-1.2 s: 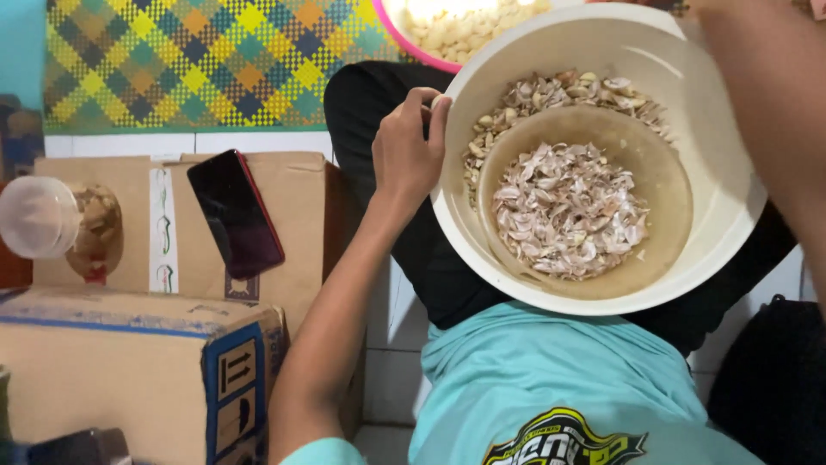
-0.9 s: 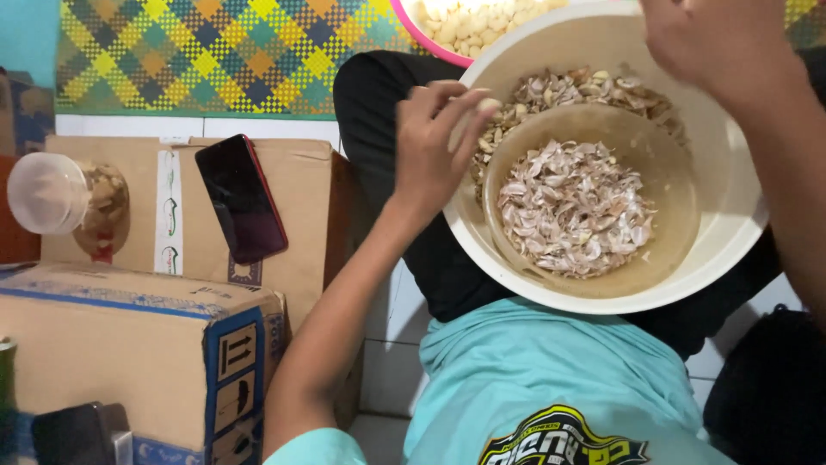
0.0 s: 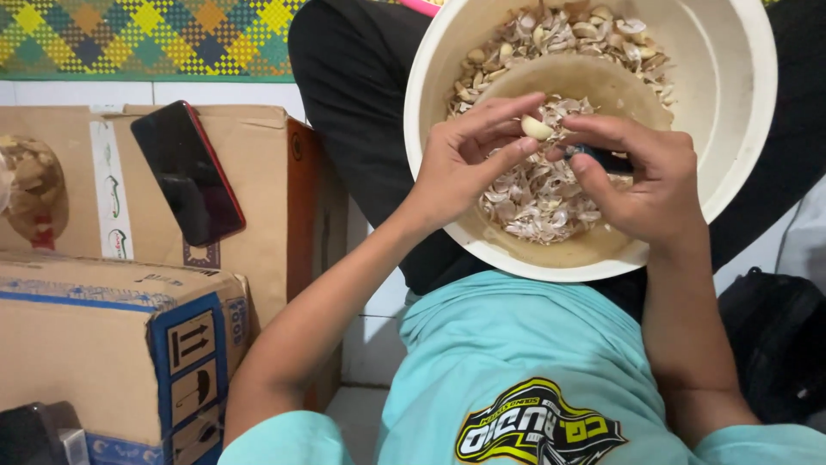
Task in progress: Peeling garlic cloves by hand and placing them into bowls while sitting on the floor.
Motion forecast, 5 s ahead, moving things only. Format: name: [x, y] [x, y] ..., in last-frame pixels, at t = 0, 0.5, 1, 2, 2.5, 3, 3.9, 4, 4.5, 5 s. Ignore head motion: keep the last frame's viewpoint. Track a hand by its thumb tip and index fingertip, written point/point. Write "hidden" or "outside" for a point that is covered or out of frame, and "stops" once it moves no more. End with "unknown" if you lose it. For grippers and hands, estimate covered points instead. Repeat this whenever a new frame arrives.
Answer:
large pale garlic clove: [536, 128] [549, 141] [552, 143] [580, 136] [588, 36] hidden hidden hidden hidden hidden
small unpeeled garlic clove: hidden hidden hidden hidden hidden hidden [604, 6] outside [565, 116] [557, 126]
small dark-handled knife: [601, 158] [603, 157] [599, 161] [613, 151] hidden hidden outside outside [619, 134] [603, 145]
left hand: [533, 148]/[541, 96] [543, 156]/[552, 124] [545, 151]/[548, 127] [536, 138]/[561, 131] [564, 172]/[563, 162] [505, 106]/[508, 61] [463, 90]/[458, 45] [493, 99]/[498, 63] [550, 141]/[554, 99] [552, 148]/[556, 124]
right hand: [572, 156]/[569, 119] [554, 158]/[564, 137] [559, 153]/[565, 139] [583, 146]/[587, 131] [624, 41]/[627, 70] unknown

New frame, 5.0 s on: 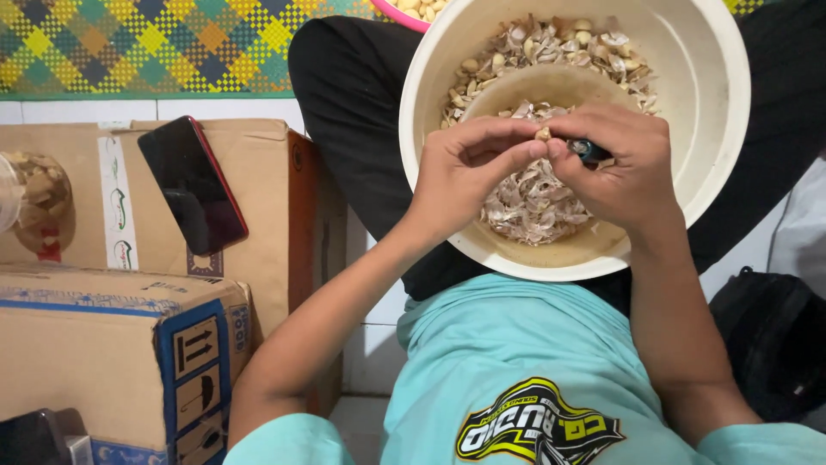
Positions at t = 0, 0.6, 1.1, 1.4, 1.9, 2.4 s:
small dark-handled knife: [587, 150] [644, 97] [589, 150] [589, 150] [594, 164] hidden
left hand: [539, 153]/[542, 131] [530, 141]/[548, 120] [534, 140]/[538, 113] [535, 145]/[539, 121] [540, 153]/[544, 131] [535, 150]/[533, 111]
right hand: [546, 140]/[539, 129] [606, 65]/outside [561, 139]/[557, 107] [556, 135]/[556, 112] [557, 143]/[557, 127] [559, 137]/[555, 137]

